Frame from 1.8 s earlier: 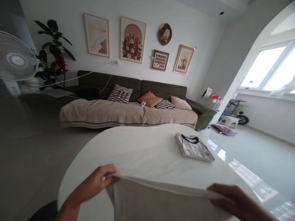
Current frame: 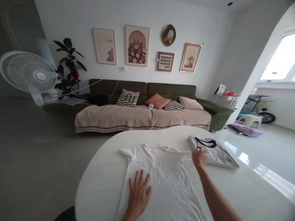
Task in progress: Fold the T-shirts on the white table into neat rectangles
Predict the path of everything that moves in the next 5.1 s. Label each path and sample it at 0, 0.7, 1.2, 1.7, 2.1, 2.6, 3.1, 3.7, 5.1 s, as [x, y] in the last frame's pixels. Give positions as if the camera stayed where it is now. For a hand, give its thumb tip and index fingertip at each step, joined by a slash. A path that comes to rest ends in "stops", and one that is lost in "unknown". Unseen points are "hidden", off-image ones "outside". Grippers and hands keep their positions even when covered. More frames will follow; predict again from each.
white T-shirt with cartoon print: [161, 184] [155, 178] [158, 175] [157, 182] [157, 182] [154, 184] [155, 184] [155, 185] [158, 186]
left hand: [149, 188]/[149, 175] [148, 188]/[149, 174] [149, 190]/[150, 174] [150, 188]/[149, 173] [150, 188]/[149, 175] [126, 156]/[126, 156] [119, 155]/[119, 152] [125, 157]/[123, 160] [138, 160]/[137, 153]
right hand: [190, 152]/[186, 149] [163, 153]/[163, 148] [138, 155]/[140, 149] [149, 166]/[150, 158] [180, 181]/[181, 171] [174, 193]/[174, 180] stops

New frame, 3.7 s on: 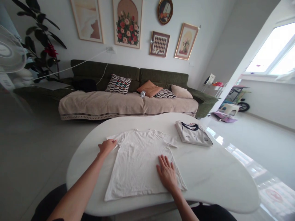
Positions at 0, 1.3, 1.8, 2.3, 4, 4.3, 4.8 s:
white T-shirt with cartoon print: [143, 161] [145, 161] [145, 161] [145, 161] [155, 159] [154, 159] [148, 160]
left hand: [115, 140]/[114, 143] [129, 142]/[127, 137] [128, 142]/[127, 137] [128, 142]/[127, 138] [138, 131]/[139, 129] [133, 146]/[134, 141] [134, 148]/[134, 142]

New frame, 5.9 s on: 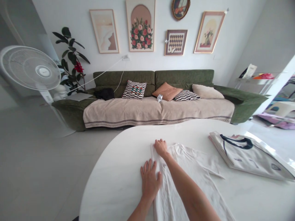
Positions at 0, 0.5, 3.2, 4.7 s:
white T-shirt with cartoon print: [180, 184] [183, 189] [192, 202] [189, 210]
left hand: [158, 173]/[156, 162] [158, 173]/[156, 163] [175, 174]/[176, 163] [169, 152]/[166, 150]
right hand: [154, 145]/[155, 144] [173, 148]/[176, 150] [214, 156]/[214, 154] outside

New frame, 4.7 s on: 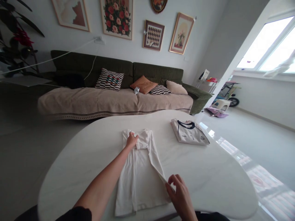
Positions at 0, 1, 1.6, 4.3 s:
left hand: [137, 136]/[135, 135] [146, 142]/[148, 141] [142, 149]/[145, 149] unknown
right hand: [167, 187]/[167, 189] [152, 171]/[150, 161] [148, 174]/[150, 161] [157, 152]/[157, 152]

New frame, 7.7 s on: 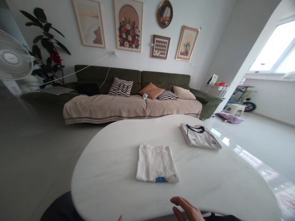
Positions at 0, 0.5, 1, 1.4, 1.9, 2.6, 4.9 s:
white T-shirt with cartoon print: [156, 163] [156, 163] [156, 163] [157, 163] [157, 175] [155, 174] [158, 168]

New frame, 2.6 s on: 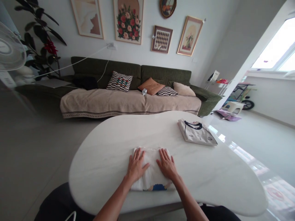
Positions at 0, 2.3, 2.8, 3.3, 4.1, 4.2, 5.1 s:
white T-shirt with cartoon print: [152, 169] [155, 163] [155, 164] [156, 161] [157, 163] stops
right hand: [158, 162]/[160, 152] [157, 187]/[153, 183] [158, 187]/[153, 184] [162, 188]/[157, 180] [173, 176]/[170, 183] [172, 177]/[169, 184] [168, 174]/[165, 180]

